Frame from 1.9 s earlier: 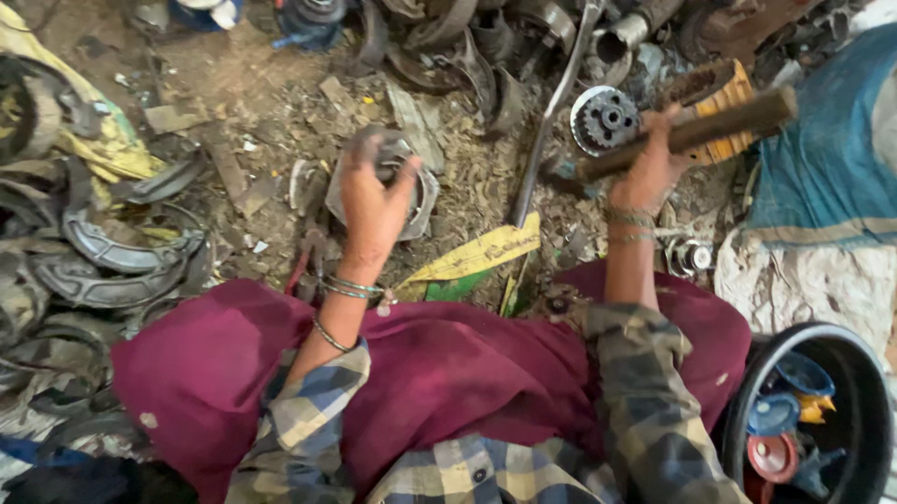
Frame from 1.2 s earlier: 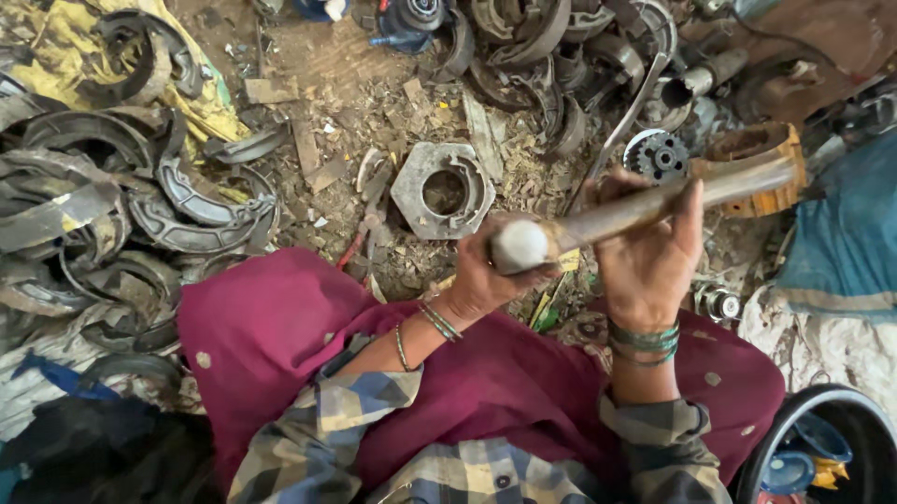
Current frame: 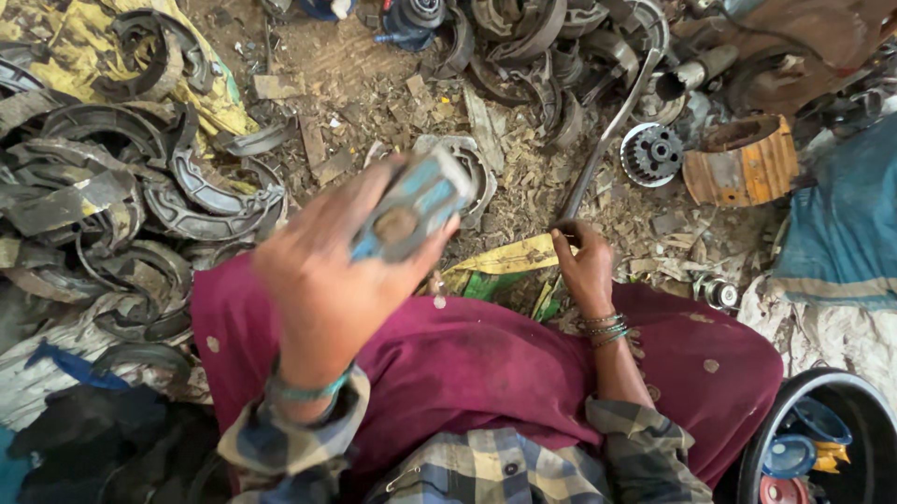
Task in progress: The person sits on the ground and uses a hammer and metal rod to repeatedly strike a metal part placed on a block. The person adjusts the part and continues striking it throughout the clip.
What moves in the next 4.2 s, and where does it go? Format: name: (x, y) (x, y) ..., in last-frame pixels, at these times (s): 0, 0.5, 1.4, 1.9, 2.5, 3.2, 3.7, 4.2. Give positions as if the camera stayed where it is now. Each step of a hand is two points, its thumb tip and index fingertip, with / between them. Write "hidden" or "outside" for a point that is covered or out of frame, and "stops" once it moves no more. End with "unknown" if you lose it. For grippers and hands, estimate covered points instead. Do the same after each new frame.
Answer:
wooden-handled hammer: (409, 210) (333, 245) (417, 153) (405, 200) (407, 204) (431, 208) (427, 257) (418, 184)
left hand: (440, 216)/(397, 169) (419, 304)/(396, 216) (439, 174)/(391, 127) (444, 200)/(382, 144) (451, 197)/(392, 137) (474, 213)/(429, 151) (484, 250)/(428, 166) (435, 219)/(393, 170)
right hand: (555, 233)/(559, 225) (546, 236)/(549, 227) (544, 234)/(549, 221) (540, 236)/(543, 227) (538, 238)/(541, 228) (536, 240)/(539, 231) stops

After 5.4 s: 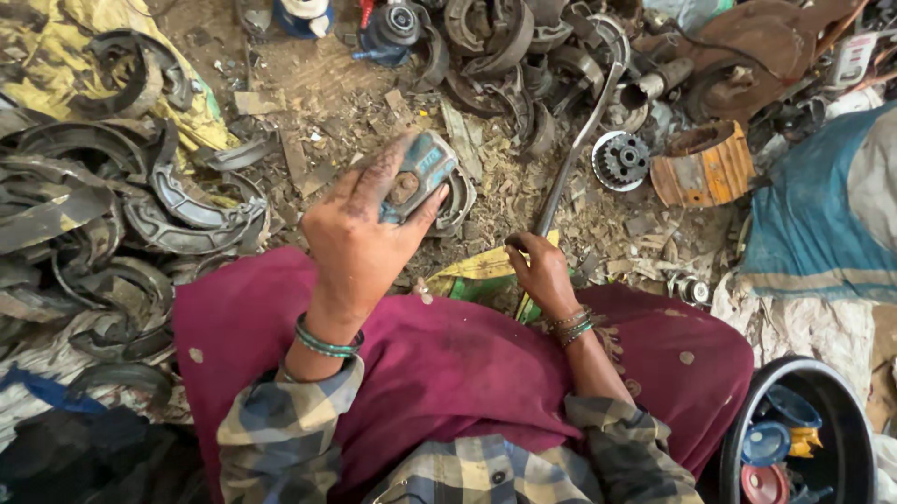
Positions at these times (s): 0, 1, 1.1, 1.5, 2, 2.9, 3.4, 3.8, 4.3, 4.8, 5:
wooden-handled hammer: (416, 175) (381, 214) (397, 167) (370, 156) (431, 224) (541, 226) (559, 212) (547, 200) (507, 196) (561, 187) (546, 182)
curved metal brake shoe: (462, 196) (462, 196) (462, 196) (462, 196) (462, 196) (455, 188) (453, 188) (456, 186) (456, 181) stops
left hand: (438, 190)/(403, 135) (425, 215)/(368, 156) (426, 184)/(383, 123) (408, 180)/(356, 109) (460, 255)/(437, 186) (445, 220)/(419, 192) (433, 232)/(431, 217) (442, 220)/(437, 212) (445, 218)/(441, 212) (450, 216)/(448, 211) (447, 206)/(447, 206)
right hand: (508, 249)/(511, 239) (506, 255)/(508, 245) (507, 254)/(508, 244) (502, 252)/(503, 243) (508, 277)/(503, 234) (507, 249)/(519, 245) (517, 231)/(541, 223) (519, 227)/(541, 211) (491, 228)/(514, 212) (528, 211)/(545, 208) (519, 218)/(544, 206)

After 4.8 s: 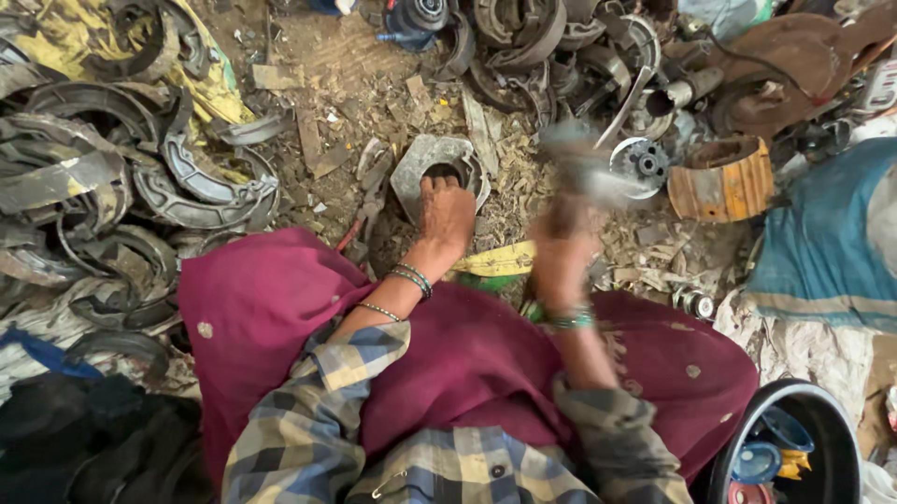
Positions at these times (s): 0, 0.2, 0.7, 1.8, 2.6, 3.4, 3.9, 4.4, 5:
wooden-handled hammer: (575, 189) (560, 182) (509, 202) (787, 265) (501, 198) (509, 184) (777, 242) (784, 233) (751, 215)
right hand: (539, 210)/(556, 208) (529, 217)/(555, 206) (499, 231)/(524, 208) (691, 226)/(735, 224) (502, 221)/(527, 204) (501, 215)/(518, 207) (647, 203)/(681, 199) (703, 206)/(750, 204) (654, 215)/(694, 210)

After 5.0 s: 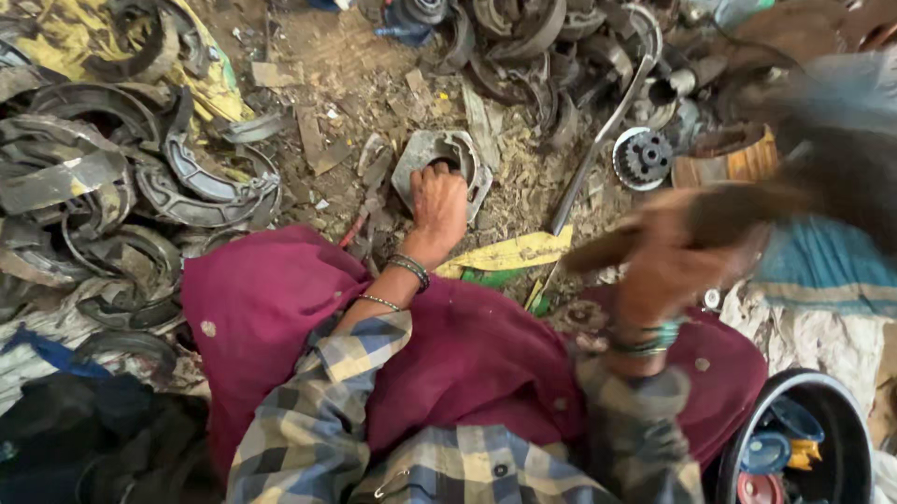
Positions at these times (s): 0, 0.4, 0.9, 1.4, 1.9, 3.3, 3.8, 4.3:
wooden-handled hammer: (757, 203) (509, 201) (791, 245) (794, 221) (556, 176) (623, 242) (554, 192) (515, 203)
left hand: (452, 194)/(454, 189) (455, 190)/(455, 190) (457, 190)/(459, 187) (456, 182)/(456, 182) (443, 175)/(445, 175) (457, 190)/(456, 189) stops
right hand: (658, 205)/(698, 199) (511, 231)/(530, 210) (666, 207)/(717, 204) (703, 201)/(769, 213) (532, 220)/(561, 205) (562, 242)/(590, 237) (526, 227)/(556, 210) (515, 232)/(537, 214)

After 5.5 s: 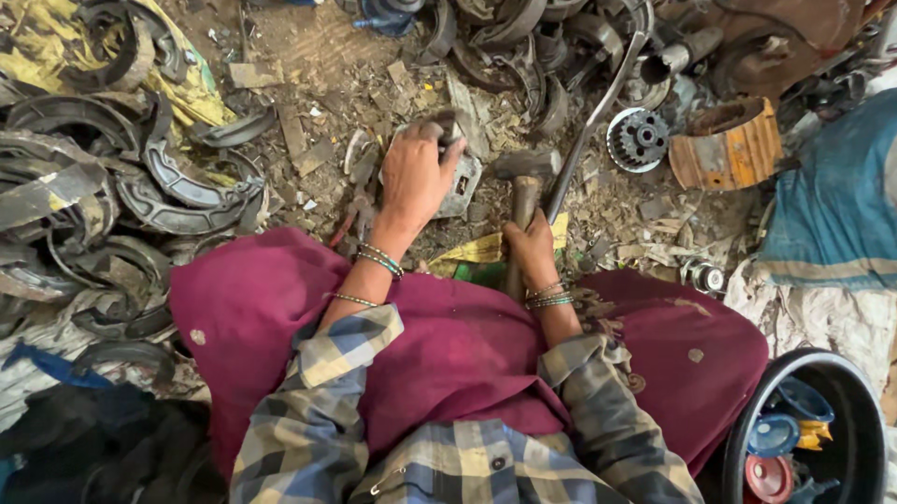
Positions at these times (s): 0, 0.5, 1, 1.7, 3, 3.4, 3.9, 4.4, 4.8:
wooden-handled hammer: (526, 193) (525, 194) (525, 194) (526, 193) (524, 193) (624, 184) (525, 173) (544, 184) (752, 196)
curved metal brake shoe: (451, 137) (459, 170) (461, 155) (452, 156) (464, 164) (470, 164) stops
left hand: (463, 145)/(438, 141) (458, 141)/(439, 156) (461, 160)/(444, 142) (449, 171)/(422, 120) (443, 193)/(438, 187) (453, 197)/(453, 197) stops
right hand: (505, 219)/(515, 216) (503, 219)/(513, 215) (503, 218)/(513, 212) (504, 217)/(513, 212) (502, 215)/(515, 216) (558, 214)/(594, 195) (509, 211)/(531, 199) (524, 210)/(548, 192) (651, 199)/(690, 190)

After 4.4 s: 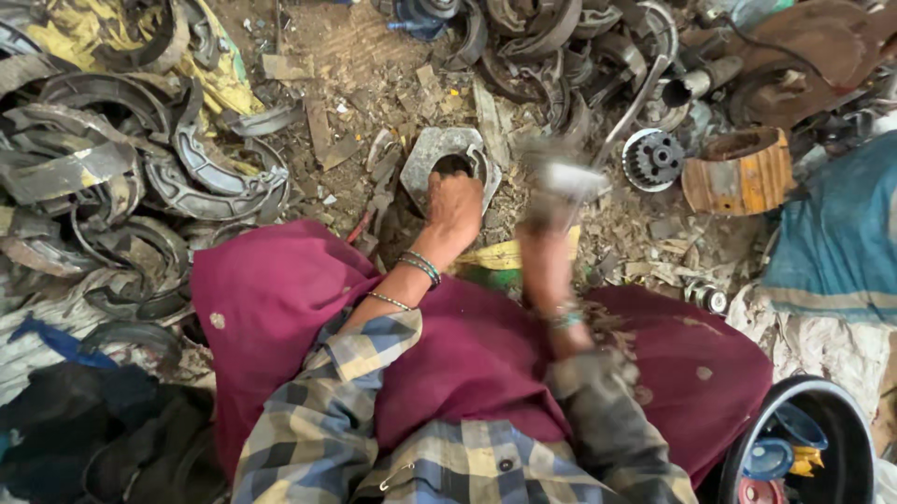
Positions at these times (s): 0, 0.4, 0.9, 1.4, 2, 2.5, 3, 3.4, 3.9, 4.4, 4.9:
wooden-handled hammer: (556, 196) (764, 223) (587, 182) (522, 192) (523, 199) (656, 211) (800, 229) (586, 180) (517, 204) (828, 263) (764, 211)
left hand: (468, 200)/(469, 201) (465, 199)/(466, 199) (464, 195)/(466, 196) (464, 193)/(465, 196) (462, 196)/(464, 195) (467, 191)/(468, 194) (465, 195)/(466, 196) (464, 193)/(464, 192) (464, 189)/(464, 190) (476, 198)/(466, 194) (455, 190)/(458, 185)
right hand: (535, 220)/(560, 204) (665, 219)/(704, 213) (554, 223)/(582, 207) (509, 225)/(534, 207) (507, 235)/(535, 212) (573, 209)/(611, 196) (755, 226)/(843, 224) (551, 224)/(576, 211) (503, 233)/(538, 201) (708, 224)/(781, 216) (675, 205)/(756, 221)

